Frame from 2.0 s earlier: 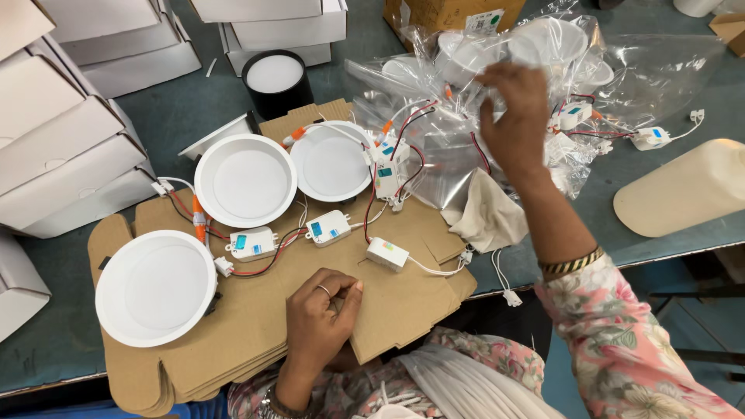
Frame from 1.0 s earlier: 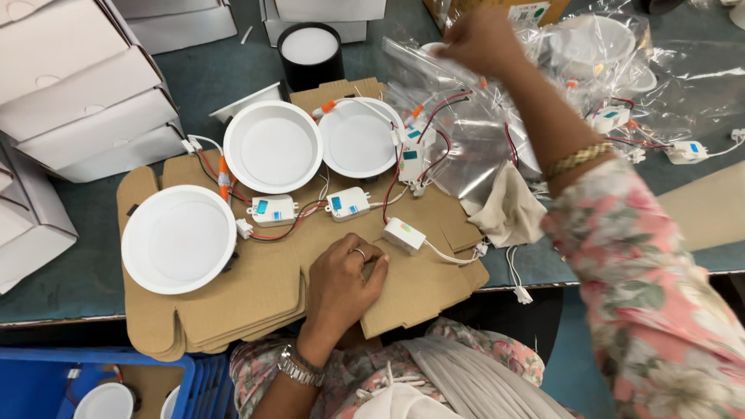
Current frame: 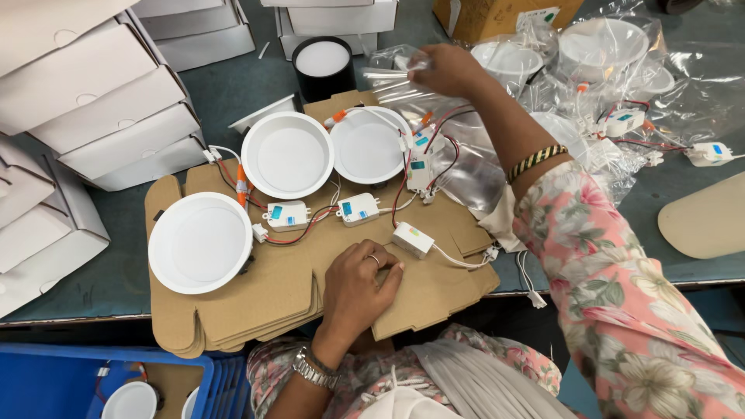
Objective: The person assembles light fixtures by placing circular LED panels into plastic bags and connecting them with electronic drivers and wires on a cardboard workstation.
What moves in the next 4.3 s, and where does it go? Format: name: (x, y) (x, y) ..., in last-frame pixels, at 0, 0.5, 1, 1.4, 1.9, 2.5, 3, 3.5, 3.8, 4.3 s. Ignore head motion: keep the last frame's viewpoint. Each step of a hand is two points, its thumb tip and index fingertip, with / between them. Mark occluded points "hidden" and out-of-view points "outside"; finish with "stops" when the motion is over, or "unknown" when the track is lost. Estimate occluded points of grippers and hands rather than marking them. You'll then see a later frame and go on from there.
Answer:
clear plastic bag: hidden hidden hidden hidden (473, 146) (487, 151) (484, 152) (516, 144) (515, 165) (491, 180)
white downlight in clear plastic bag: (413, 70) (447, 51) (446, 74) stops
left hand: (399, 266)/(392, 267) (402, 272)/(393, 272) (400, 265)/(394, 265) (425, 260)/(423, 253) (478, 217)/(482, 201) (484, 200)/(497, 173) (488, 196)/(489, 190) (529, 186)/(519, 177) (520, 243)/(521, 228) (455, 248)/(453, 241)
right hand: (413, 77)/(416, 66) (455, 17)/(466, 12) (423, 115)/(378, 84) (473, 181)/(474, 173) (488, 200)/(496, 197) (493, 196)/(500, 192) (500, 199)/(509, 173) (586, 182)/(594, 186) (608, 206)/(628, 222) (530, 223)/(536, 225)

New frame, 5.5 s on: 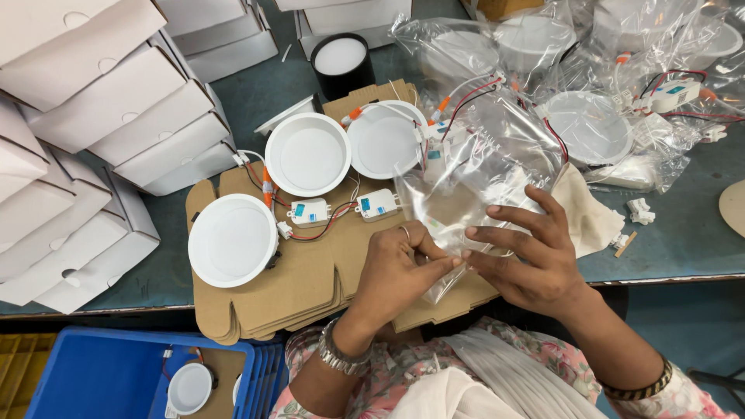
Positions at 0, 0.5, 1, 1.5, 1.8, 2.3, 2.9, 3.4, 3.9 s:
clear plastic bag: (477, 192) (456, 206) (445, 185) (410, 140) (361, 130) (385, 155) (371, 137) (425, 115) (216, 165)
left hand: (455, 263)/(438, 264) (381, 271)/(398, 266) (381, 271)/(401, 251) (343, 223)/(346, 202) (364, 224)/(377, 193) (379, 244)/(388, 240) (358, 231)/(358, 174) (397, 257)/(419, 217) (248, 251)/(161, 222)
right hand: (473, 264)/(472, 257) (463, 272)/(460, 270) (454, 274)/(447, 265) (451, 238)/(447, 228) (458, 261)/(457, 264) (408, 229)/(397, 227) (414, 244)/(389, 231) (390, 100)/(391, 37) (335, 64)/(353, 66)

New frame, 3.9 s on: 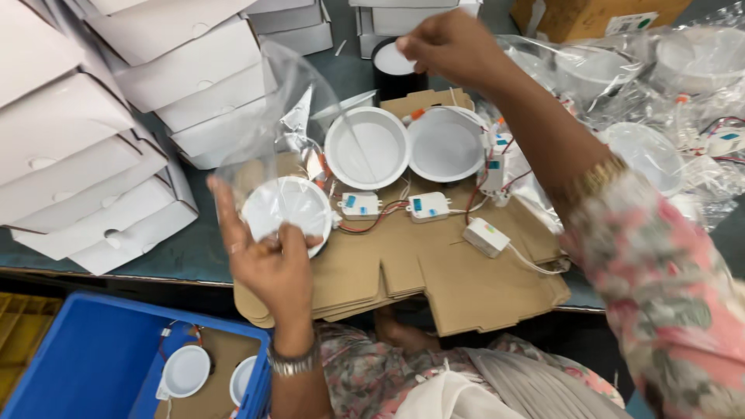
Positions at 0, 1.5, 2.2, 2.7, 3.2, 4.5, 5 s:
white round LED downlight with wired driver: (368, 148) hidden hidden (504, 135) (400, 199) hidden hidden
smaller white round LED downlight: (343, 106) hidden (400, 94) stops
clear plastic bag: (279, 140) (299, 179) (344, 117) (323, 94) (351, 111) outside hidden
left hand: (289, 225)/(221, 181) (284, 261)/(222, 216) (278, 168)/(246, 117) (323, 176)/(349, 112) (344, 228)/(357, 157) (534, 169)/(597, 142) (492, 157)/(466, 73)

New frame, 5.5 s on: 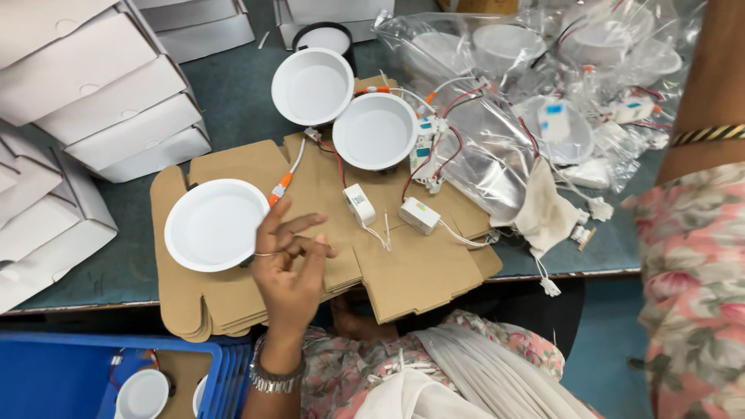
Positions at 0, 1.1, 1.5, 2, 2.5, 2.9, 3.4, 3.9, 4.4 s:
clear plastic bag: hidden hidden hidden hidden hidden hidden (476, 165) (476, 165) (474, 134)
white downlight in clear plastic bag: (439, 56) (439, 56) (439, 56) (439, 56) (444, 51) (454, 84) (460, 79) stops
left hand: (319, 239)/(285, 198) (347, 238)/(345, 226) (380, 238)/(381, 223) (414, 197)/(408, 152) (419, 190)/(421, 147) (431, 153)/(432, 101) (437, 191)/(447, 152) (451, 200)/(462, 177) (473, 202)/(492, 166)

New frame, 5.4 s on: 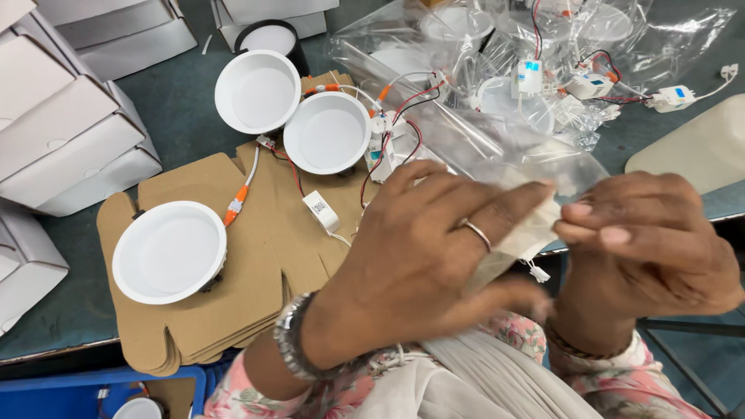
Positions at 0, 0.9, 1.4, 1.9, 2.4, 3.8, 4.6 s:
clear plastic bag: (489, 145) (468, 150) (456, 118) (420, 128) (391, 141) (387, 158) (346, 137)
left hand: (522, 278)/(525, 191) (479, 221)/(470, 216) (436, 260)/(453, 223) (430, 237)/(393, 238) (412, 231)/(391, 232) (380, 228)/(396, 210) (289, 201)/(297, 156)
right hand: (550, 209)/(601, 218) (528, 191)/(553, 164) (510, 228)/(554, 205) (448, 201)/(450, 191) (409, 223)/(408, 220) (452, 193)/(438, 184) (457, 164)/(453, 155)

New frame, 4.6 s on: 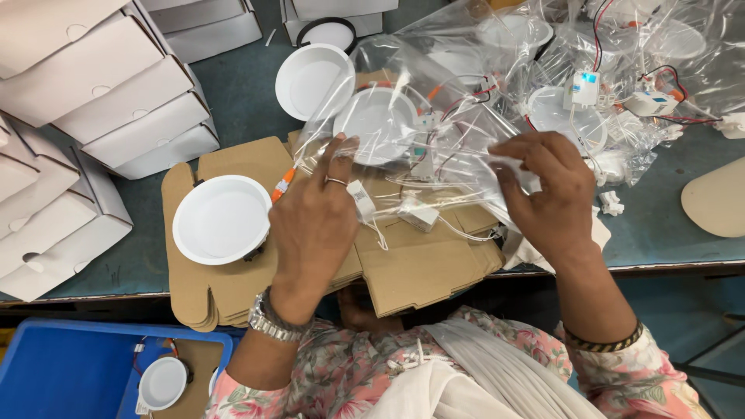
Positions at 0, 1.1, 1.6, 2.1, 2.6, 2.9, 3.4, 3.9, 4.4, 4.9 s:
white round LED downlight with black clips: (376, 126) (376, 126) (376, 126) (369, 139) (551, 1) outside (642, 57) (721, 63) (399, 126) (547, 81)
smaller white round LED downlight: (315, 81) (315, 81) (315, 81) (322, 77) (315, 93) (400, 145) (392, 109) (281, 93) (275, 103) (275, 103)
clear plastic bag: (402, 128) (230, 73) (337, 55) (299, 60) (244, 50) (288, 50) (372, 87) (257, 65) (356, 63) (360, 91)
left hand: (334, 186)/(348, 144) (287, 135)/(222, 112) (353, 140)/(346, 95) (332, 144)/(293, 104) (291, 132)/(239, 93) (332, 144)/(270, 95) (398, 149)/(381, 140) (326, 106)/(295, 95) (382, 155)/(338, 96) (311, 166)/(311, 124)
right hand: (502, 166)/(501, 156) (446, 102)/(425, 98) (461, 112)/(446, 103) (378, 111)/(390, 104) (483, 6)/(477, 13) outside (515, 42)/(511, 45) outside/(611, 1) (455, 84)/(450, 63) (558, 102)/(529, 67)

